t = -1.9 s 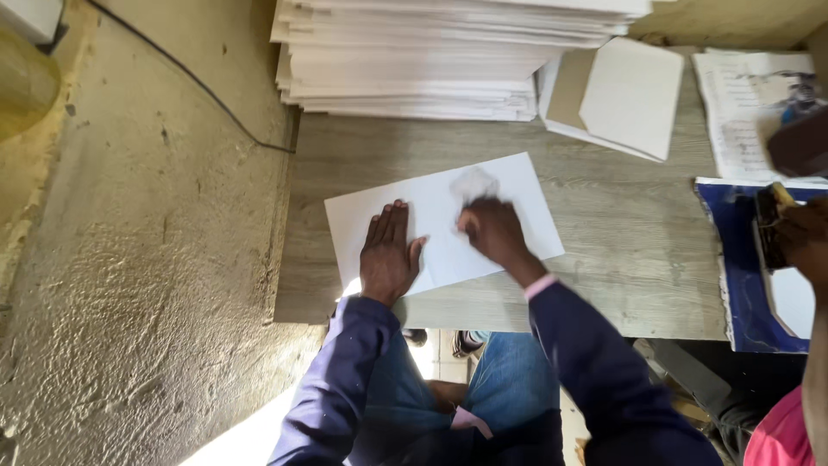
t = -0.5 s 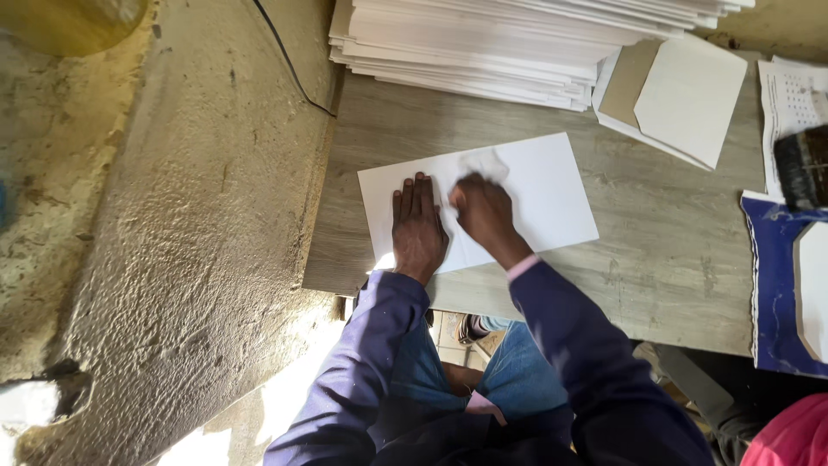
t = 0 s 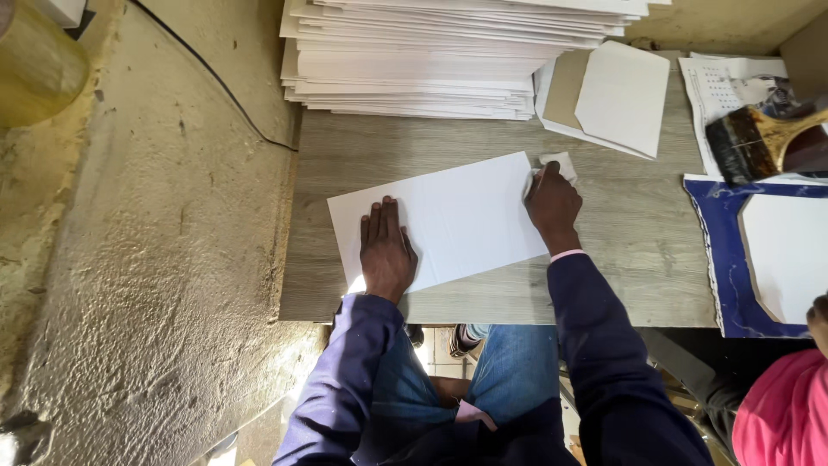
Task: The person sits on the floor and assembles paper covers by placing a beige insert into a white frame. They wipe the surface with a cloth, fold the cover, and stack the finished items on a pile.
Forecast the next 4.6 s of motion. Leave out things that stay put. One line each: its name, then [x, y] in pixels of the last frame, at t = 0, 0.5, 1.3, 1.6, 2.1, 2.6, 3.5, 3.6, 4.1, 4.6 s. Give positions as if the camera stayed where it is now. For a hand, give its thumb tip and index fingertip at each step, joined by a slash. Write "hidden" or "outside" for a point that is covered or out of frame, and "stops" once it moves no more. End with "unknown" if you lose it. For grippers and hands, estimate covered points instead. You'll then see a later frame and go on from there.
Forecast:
crumpled white cloth: [556, 167] [467, 200] [536, 187] [377, 212] [368, 224] [442, 185] [442, 166] [471, 196] [475, 137] [483, 139]
left hand: [402, 228]/[391, 201] [401, 226]/[391, 199] [457, 252]/[447, 222] [463, 258]/[453, 233] [464, 261]/[457, 239] [365, 225]/[358, 203] [388, 227]/[363, 202] [388, 227]/[365, 201] stops
right hand: [530, 177]/[545, 173] [456, 228]/[454, 213] [491, 196]/[509, 193] [360, 241]/[361, 227] [369, 261]/[367, 251] [419, 216]/[424, 213] [424, 200]/[436, 198] [446, 231]/[458, 230] [451, 158]/[463, 158] [452, 160]/[463, 158]

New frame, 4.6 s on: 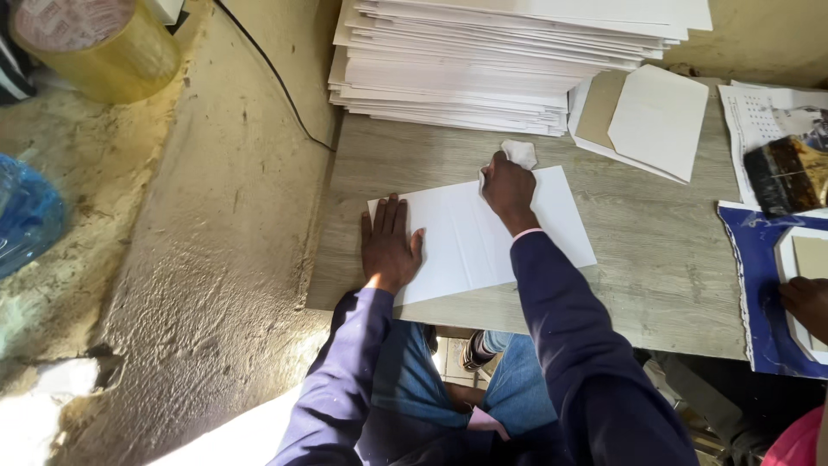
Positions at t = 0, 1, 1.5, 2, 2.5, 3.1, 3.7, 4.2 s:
crumpled white cloth: [517, 154] [414, 254] [369, 233] [399, 230] [397, 235] [396, 235] [393, 235] [515, 165]
white cover with beige boards: [480, 236] [478, 242] [507, 270] outside outside stops
white cover with beige boards and cut corners: [639, 120] [639, 120] [639, 120] [639, 120] [639, 120] [645, 124] [653, 157] [589, 311]
left hand: [422, 231]/[404, 205] [415, 254]/[410, 244] [366, 240]/[354, 233] [403, 263]/[398, 246] [402, 264]/[398, 248] [402, 262]/[396, 246] [399, 248]/[395, 243] [502, 263]/[472, 281]
right hand: [485, 172]/[496, 171] [458, 276]/[448, 262] [523, 340]/[510, 316] outside [688, 147]/[709, 156] [665, 140]/[686, 156] [666, 200]/[669, 205] [640, 330]/[629, 314]

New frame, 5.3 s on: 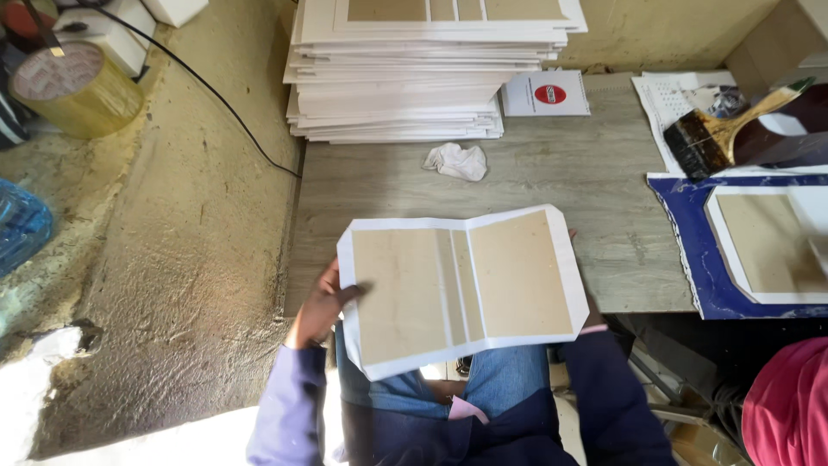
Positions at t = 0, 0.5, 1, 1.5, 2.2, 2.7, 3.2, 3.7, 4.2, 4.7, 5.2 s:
crumpled white cloth: [457, 160] [457, 160] [457, 160] [457, 160] [457, 160] [457, 160] [457, 160] [430, 217] [417, 215] [410, 207] [425, 176]
white cover with beige boards and cut corners: [459, 289] [446, 273] [434, 259] [432, 255] [432, 265] [436, 262] [431, 262] [426, 262] [422, 268] [410, 270] [411, 338]
left hand: [367, 290]/[367, 259] [369, 240]/[363, 237] [390, 227]/[384, 219] [430, 244]/[428, 232] [423, 242]/[427, 229] [392, 239]/[391, 231] [387, 240]/[380, 218] [383, 244]/[383, 230] [382, 241]/[379, 223] [404, 276]/[398, 294] [364, 331]/[369, 344]
right hand: [562, 207]/[526, 230] [526, 234]/[524, 227] [440, 235]/[457, 212] [438, 241]/[446, 229] [430, 236]/[443, 227] [447, 239]/[474, 221] [469, 230]/[497, 229] [445, 235]/[444, 227] [435, 226]/[436, 222] [425, 201]/[425, 199] [453, 257]/[461, 252]

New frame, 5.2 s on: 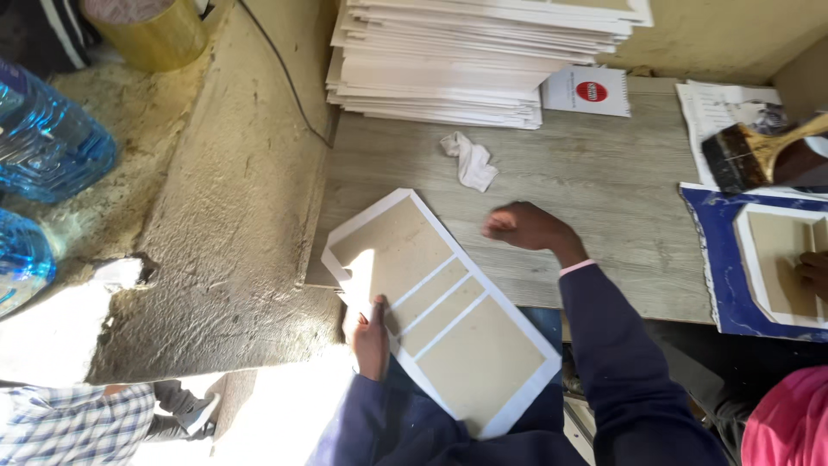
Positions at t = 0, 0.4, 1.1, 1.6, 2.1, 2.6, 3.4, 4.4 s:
crumpled white cloth: [470, 160] [470, 160] [470, 160] [470, 160] [470, 160] [470, 160] [470, 160] [509, 156]
white cover with beige boards and cut corners: [437, 308] [474, 296] [459, 235] [460, 243] [459, 243] stops
left hand: [383, 299]/[386, 313] [434, 268]/[429, 270] [392, 192]/[387, 181] [450, 215]/[452, 202] [452, 213]/[454, 198] [446, 210]/[450, 198] [412, 207]/[402, 182] [405, 207]/[401, 190]
right hand: [483, 235]/[490, 230] [419, 227]/[431, 209] [520, 190]/[528, 175] [457, 207]/[467, 187] [455, 207]/[465, 187] [464, 207]/[494, 193] [492, 210]/[523, 196] [489, 199]/[486, 190]

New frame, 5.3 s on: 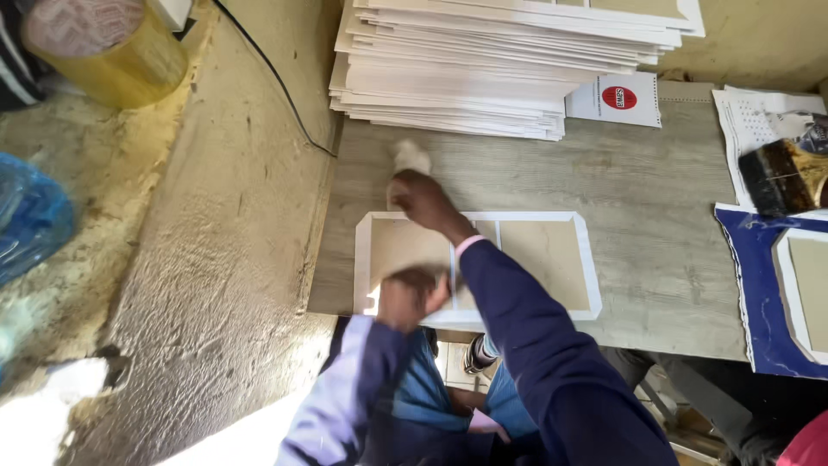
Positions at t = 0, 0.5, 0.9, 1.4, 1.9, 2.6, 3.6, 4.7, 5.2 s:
crumpled white cloth: [410, 160] [422, 146] stops
white cover with beige boards and cut corners: [476, 267] [482, 333] [502, 315] [497, 302] [482, 309] [484, 313] [477, 311] [479, 313] [484, 314]
left hand: [444, 278]/[431, 284] [385, 296]/[383, 289] [418, 211]/[422, 211] [436, 188]/[435, 187] [430, 191]/[430, 190] [424, 207]/[428, 205] [426, 206]/[436, 199] [446, 237]/[443, 215] [445, 235]/[446, 206]
right hand: [397, 202]/[395, 186] [504, 263]/[511, 264] [535, 188]/[528, 186] [552, 186]/[554, 182] [550, 194]/[546, 200] [549, 203]/[543, 205] [443, 229]/[453, 196] [453, 232]/[454, 219] [474, 223]/[492, 216]

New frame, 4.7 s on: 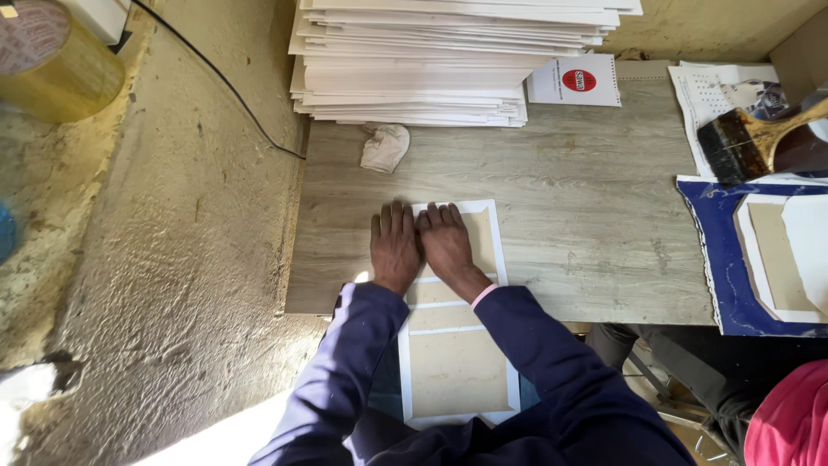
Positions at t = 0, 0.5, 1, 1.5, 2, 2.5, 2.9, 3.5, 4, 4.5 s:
crumpled white cloth: [384, 148] [384, 148] [426, 173] [474, 156] stops
white cover with beige boards and cut corners: [453, 307] [457, 307] [456, 303] [479, 317] [485, 321] [515, 322] [489, 349] [466, 305] [470, 310] [461, 314]
left hand: [414, 235]/[410, 214] [413, 232]/[410, 204] [412, 231]/[414, 218] [439, 258]/[444, 234] [336, 321]/[346, 342] [374, 280]/[379, 297] [363, 277]/[372, 284] [406, 206]/[416, 207] stops
right hand: [422, 229]/[422, 217] [442, 220]/[460, 211] [419, 207]/[419, 197] [475, 199]/[466, 166] [424, 389]/[430, 390] [459, 382]/[455, 353] [592, 313]/[584, 307] [529, 217]/[525, 212] [527, 199]/[527, 196] [530, 206]/[523, 206]

